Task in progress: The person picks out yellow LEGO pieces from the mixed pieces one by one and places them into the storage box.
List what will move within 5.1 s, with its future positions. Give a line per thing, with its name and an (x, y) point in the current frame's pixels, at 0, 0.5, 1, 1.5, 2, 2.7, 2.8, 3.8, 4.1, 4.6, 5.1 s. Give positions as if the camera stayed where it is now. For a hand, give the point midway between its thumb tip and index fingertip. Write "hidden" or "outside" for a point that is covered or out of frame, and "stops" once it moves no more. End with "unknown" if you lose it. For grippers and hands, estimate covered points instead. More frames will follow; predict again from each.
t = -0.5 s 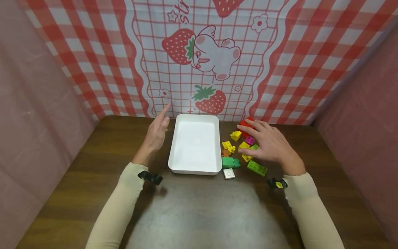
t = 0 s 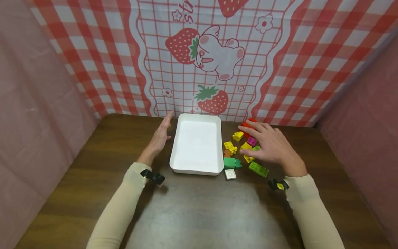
left hand: (175, 115) (178, 120) (182, 122) (183, 127) (183, 127) (183, 133) stops
right hand: (244, 139) (244, 139) (244, 139) (245, 139) (244, 138) (244, 139) (244, 138) (247, 140) (249, 147) (247, 154) (247, 157)

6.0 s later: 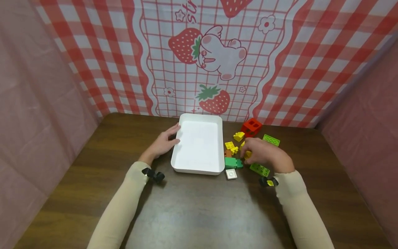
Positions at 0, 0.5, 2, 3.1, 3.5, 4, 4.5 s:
yellow LEGO brick: (248, 154) (247, 154) (249, 148) (246, 138) (246, 137) (248, 128) (242, 124)
right hand: (246, 161) (247, 163) (247, 155) (243, 141) (243, 139) (243, 132) (239, 129)

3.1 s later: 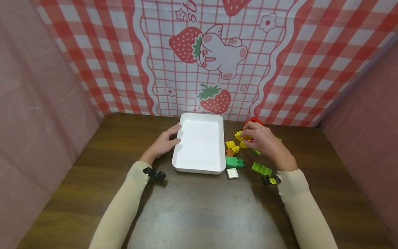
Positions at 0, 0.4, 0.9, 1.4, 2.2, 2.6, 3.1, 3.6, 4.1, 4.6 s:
yellow LEGO brick: (248, 138) (247, 136) (249, 128) (243, 124) (233, 113) (222, 110) (211, 109) (209, 105) (210, 109) (208, 118)
right hand: (245, 140) (244, 138) (244, 131) (240, 128) (230, 118) (221, 115) (211, 114) (209, 110) (210, 113) (208, 122)

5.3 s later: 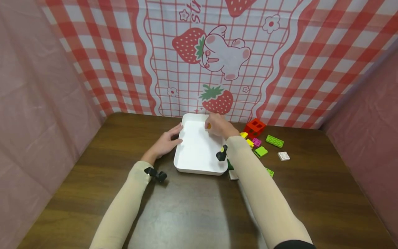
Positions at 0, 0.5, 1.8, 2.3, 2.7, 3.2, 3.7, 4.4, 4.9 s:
right hand: (209, 131) (209, 133) (208, 134) (209, 131) (210, 127) (211, 127) (214, 129) (219, 129) (227, 129)

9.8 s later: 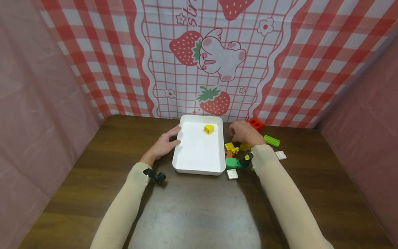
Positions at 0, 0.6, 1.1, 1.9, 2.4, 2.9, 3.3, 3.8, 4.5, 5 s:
yellow LEGO brick: hidden hidden hidden (229, 121) (226, 122) (223, 123) (219, 125) (213, 127) (211, 129) (210, 134)
right hand: (235, 139) (234, 135) (236, 127) (233, 127) (228, 127) (226, 129) (221, 129) (216, 130) (214, 132) (213, 137)

